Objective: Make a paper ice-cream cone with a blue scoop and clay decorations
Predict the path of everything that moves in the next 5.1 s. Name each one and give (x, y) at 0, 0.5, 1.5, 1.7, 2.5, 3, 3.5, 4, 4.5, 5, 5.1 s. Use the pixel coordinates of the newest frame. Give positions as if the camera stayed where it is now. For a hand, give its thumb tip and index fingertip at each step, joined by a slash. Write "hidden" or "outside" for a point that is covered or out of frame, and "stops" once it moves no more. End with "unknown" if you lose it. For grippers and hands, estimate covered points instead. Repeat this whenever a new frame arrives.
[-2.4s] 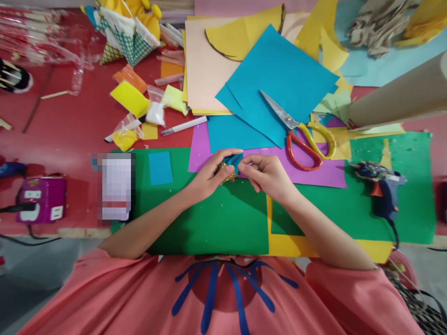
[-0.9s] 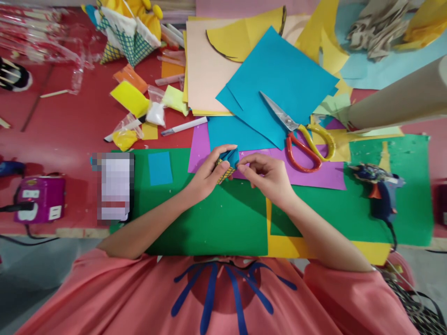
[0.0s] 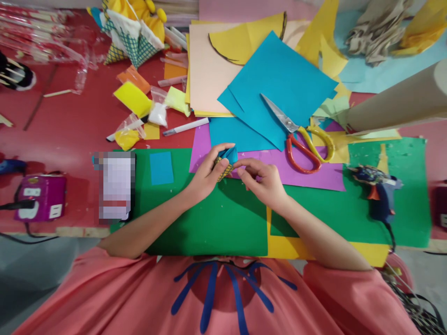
left hand: (229, 159)/(234, 146) (225, 153)/(229, 141) (223, 160)/(227, 139) (229, 161)/(230, 140) (233, 169)/(230, 139) (236, 174)/(234, 144) (229, 169)/(227, 139) (231, 169)/(227, 142) (234, 172)/(235, 150) (234, 174)/(238, 153) (236, 178)/(235, 152)
right hand: (238, 170)/(232, 168) (238, 176)/(228, 160) (239, 177)/(231, 166) (238, 177)/(228, 162) (248, 161)/(250, 162) (240, 169)/(250, 153) (250, 163)/(256, 149) (261, 145)/(259, 153) (250, 165)/(245, 155) (247, 175)/(244, 157) (252, 170)/(252, 146)

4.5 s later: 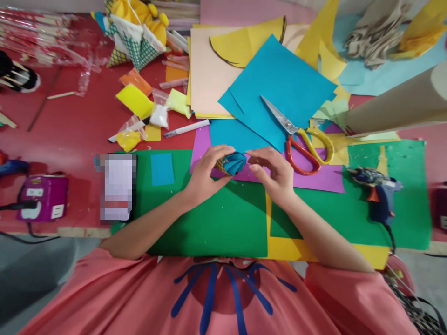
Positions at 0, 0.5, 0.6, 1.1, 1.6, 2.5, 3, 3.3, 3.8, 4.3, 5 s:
paper ice-cream cone with blue scoop: (230, 164) (232, 168) (229, 168) (229, 171) (230, 169) (238, 161) (239, 161) (238, 162) (240, 159) (242, 170) (223, 147)
left hand: (234, 173)/(235, 151) (234, 176)/(238, 154) (236, 180)/(235, 153) (237, 187)/(237, 154) (227, 173)/(234, 157) (230, 174)/(229, 162) (229, 169)/(228, 168) (228, 171)/(230, 170) (234, 183)/(227, 151) (236, 182)/(240, 153) (222, 161)/(216, 135)
right hand: (249, 166)/(245, 157) (247, 176)/(243, 159) (252, 171)/(252, 148) (236, 177)/(230, 157) (229, 183)/(227, 158) (232, 174)/(235, 152) (234, 171)/(238, 153) (232, 175)/(235, 153) (241, 169)/(241, 150) (237, 179)/(239, 154) (248, 162)/(246, 147)

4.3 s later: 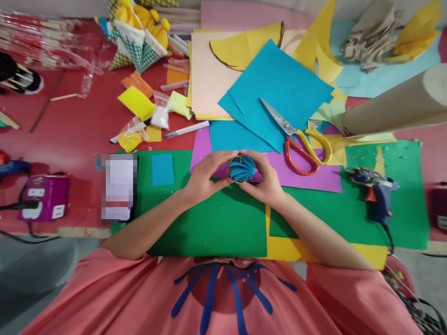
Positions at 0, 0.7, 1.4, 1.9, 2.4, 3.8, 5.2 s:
paper ice-cream cone with blue scoop: (241, 169) (223, 148) (210, 132) stops
clear bag of yellow clay: (131, 137) (131, 137) (131, 137) (128, 127) (243, 158) (238, 162) (233, 166)
left hand: (235, 182)/(240, 154) (222, 161)/(216, 136) (178, 141)/(172, 121) (135, 134)/(127, 130) (241, 163)/(238, 151) (230, 163)/(227, 171) (234, 172)/(236, 163)
right hand: (237, 179)/(238, 154) (247, 162)/(246, 147) (251, 154)/(250, 156) (260, 143)/(260, 152) (243, 167)/(245, 158) (245, 164)/(244, 161) (254, 161)/(250, 163)

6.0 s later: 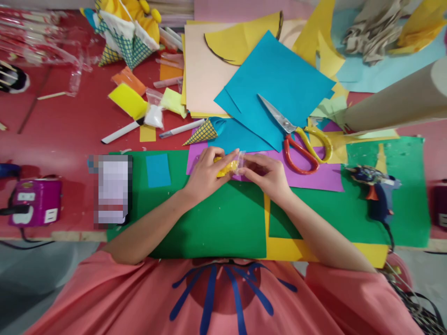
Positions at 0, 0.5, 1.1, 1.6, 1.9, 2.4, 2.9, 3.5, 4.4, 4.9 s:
clear bag of yellow clay: (229, 166) (228, 167) (229, 170) (232, 167) (230, 169) (229, 170) (228, 168) (220, 155) (174, 145) (144, 138)
small piece of yellow clay: hidden hidden hidden hidden (248, 168) (250, 169) (252, 170) (282, 146) (255, 152) (252, 161)
left hand: (233, 170)/(240, 149) (228, 172)/(233, 159) (233, 173)/(237, 170) (230, 169)/(234, 161) (233, 171)/(235, 165) (234, 172)/(232, 169) (234, 171)/(230, 168) (222, 159)/(219, 146) (189, 131)/(188, 133) (240, 162)/(240, 153)
right hand: (237, 171)/(236, 158) (239, 174)/(233, 159) (233, 176)/(233, 167) (247, 162)/(243, 161) (237, 172)/(235, 164) (239, 171)/(238, 171) (239, 170)/(237, 166) (286, 130)/(278, 145) (258, 150)/(249, 138) (253, 156)/(248, 152)

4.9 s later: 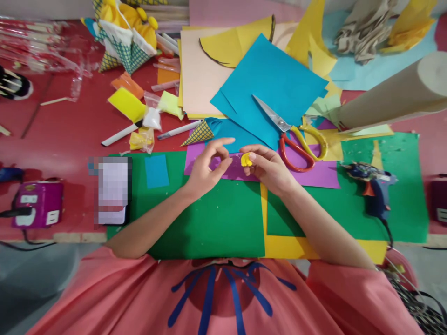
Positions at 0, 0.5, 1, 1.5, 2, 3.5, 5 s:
small piece of yellow clay: (247, 159) (223, 150) (217, 154) (216, 162) (213, 167) (237, 158) (225, 155)
left hand: (235, 161)/(235, 152) (229, 156)/(228, 144) (225, 153)/(222, 156) (230, 159)/(228, 169) (216, 151)/(218, 169) (234, 160)/(232, 161) (239, 182)/(224, 174)
right hand: (247, 154)/(243, 151) (243, 162)/(240, 145) (249, 154)/(247, 145) (255, 152)/(254, 155) (258, 143)/(253, 154) (241, 167)/(232, 162) (239, 172)/(239, 176)

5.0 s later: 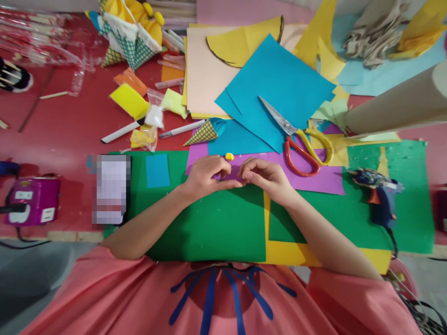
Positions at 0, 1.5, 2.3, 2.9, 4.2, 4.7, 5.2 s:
small piece of yellow clay: (229, 156) (229, 156) (231, 157) (233, 164) (220, 164) stops
left hand: (243, 185)/(227, 176) (236, 167)/(233, 161) (233, 161)/(236, 152) (239, 164)/(238, 163) (237, 159)/(230, 172) (241, 163)/(233, 167) (239, 162)/(233, 165)
right hand: (244, 175)/(243, 179) (250, 161)/(232, 163) (277, 144)/(282, 131) (268, 149)/(257, 143) (324, 128)/(313, 122) unknown

